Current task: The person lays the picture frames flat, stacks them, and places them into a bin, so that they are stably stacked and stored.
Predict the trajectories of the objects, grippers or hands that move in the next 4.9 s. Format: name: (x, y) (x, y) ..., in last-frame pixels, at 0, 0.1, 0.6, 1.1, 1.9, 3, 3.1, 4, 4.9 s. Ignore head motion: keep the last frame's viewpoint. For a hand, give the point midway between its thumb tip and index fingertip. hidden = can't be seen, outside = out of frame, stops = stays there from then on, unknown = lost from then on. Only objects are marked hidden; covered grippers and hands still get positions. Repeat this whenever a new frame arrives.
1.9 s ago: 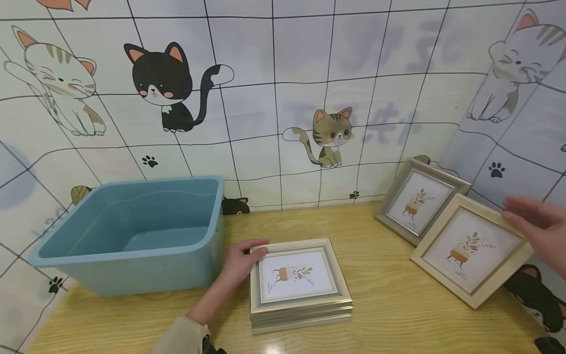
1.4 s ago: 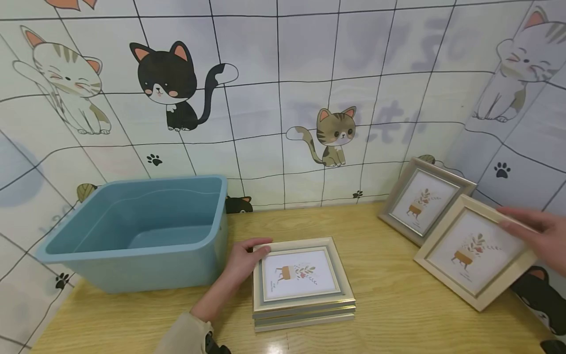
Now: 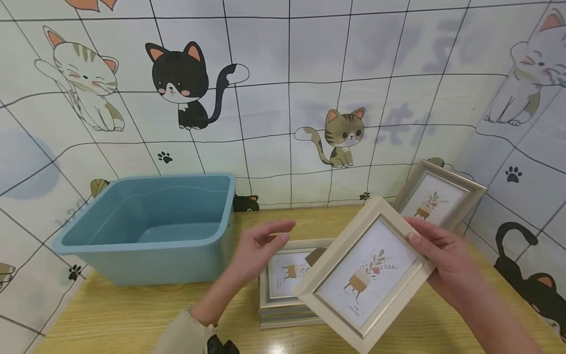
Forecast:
cream wooden picture frame: (367, 273) (357, 276) (332, 281) (331, 283) (341, 279) (317, 268) (314, 269) (306, 268) (306, 268)
left hand: (294, 231) (300, 232) (318, 243) (320, 247) (318, 256) (287, 238) stops
right hand: (409, 229) (397, 230) (369, 237) (367, 239) (379, 237) (361, 249) (360, 251) (350, 262) (349, 259)

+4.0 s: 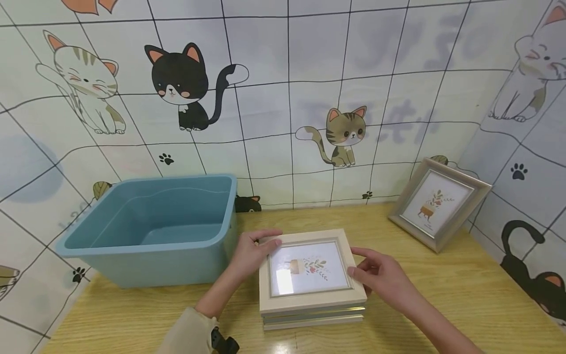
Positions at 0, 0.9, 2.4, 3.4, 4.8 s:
silver-gray picture frame: (436, 204) (436, 204) (436, 204) (435, 205) (421, 201)
right hand: (353, 262) (352, 259) (473, 166) (470, 170) (467, 169)

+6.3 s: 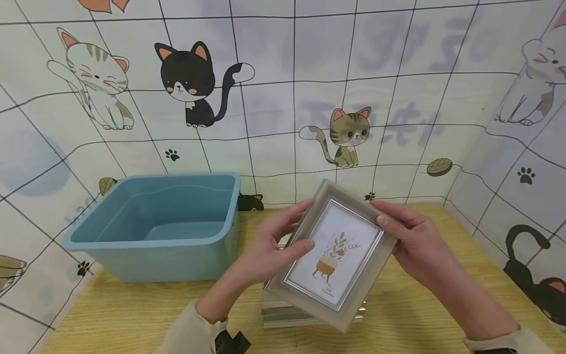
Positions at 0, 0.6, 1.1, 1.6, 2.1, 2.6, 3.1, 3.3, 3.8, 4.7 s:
silver-gray picture frame: (333, 255) (329, 259) (334, 262) (336, 260) (336, 248) (334, 240) (315, 239) (310, 240) (304, 247) (306, 258)
left hand: (316, 222) (316, 224) (319, 230) (317, 234) (306, 236) (294, 230) (277, 215) (275, 211) (275, 217) (282, 225)
right hand: (378, 210) (377, 214) (382, 218) (386, 218) (390, 214) (389, 212) (369, 224) (364, 232) (355, 250) (359, 263)

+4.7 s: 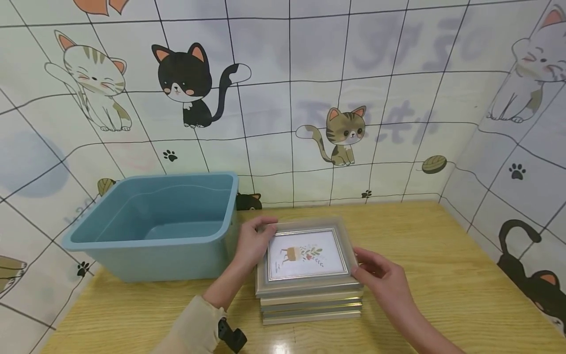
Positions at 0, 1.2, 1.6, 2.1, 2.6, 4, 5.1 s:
blue plastic bin: (161, 226) (161, 226) (161, 226) (161, 226) (161, 226) (167, 224) (174, 222)
left hand: (280, 224) (282, 227) (278, 214) (253, 192) (154, 192) (94, 211) (107, 213)
right hand: (356, 259) (358, 263) (362, 253) (345, 212) (281, 194) (226, 199) (237, 196)

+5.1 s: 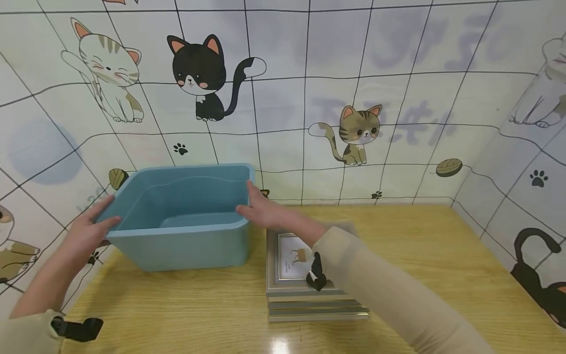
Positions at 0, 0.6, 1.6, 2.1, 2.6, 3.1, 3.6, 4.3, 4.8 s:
blue plastic bin: (184, 216) (195, 213) (209, 213) (209, 212) (212, 211) (214, 210) (218, 211) (223, 210) (237, 209)
left hand: (118, 204) (129, 204) (141, 205) (144, 202) (148, 197) (151, 196) unknown
right hand: (247, 192) (258, 186) (269, 184) unknown

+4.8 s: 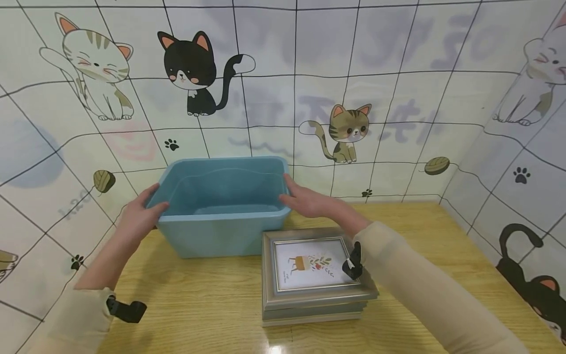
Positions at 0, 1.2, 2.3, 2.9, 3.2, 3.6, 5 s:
blue plastic bin: (226, 206) (262, 204) (278, 204) stops
left hand: (164, 192) (201, 192) (219, 191) (215, 207) (253, 250) (269, 260) (270, 257)
right hand: (286, 183) (321, 182) (340, 182) (361, 207) (362, 238) (363, 247) (358, 253)

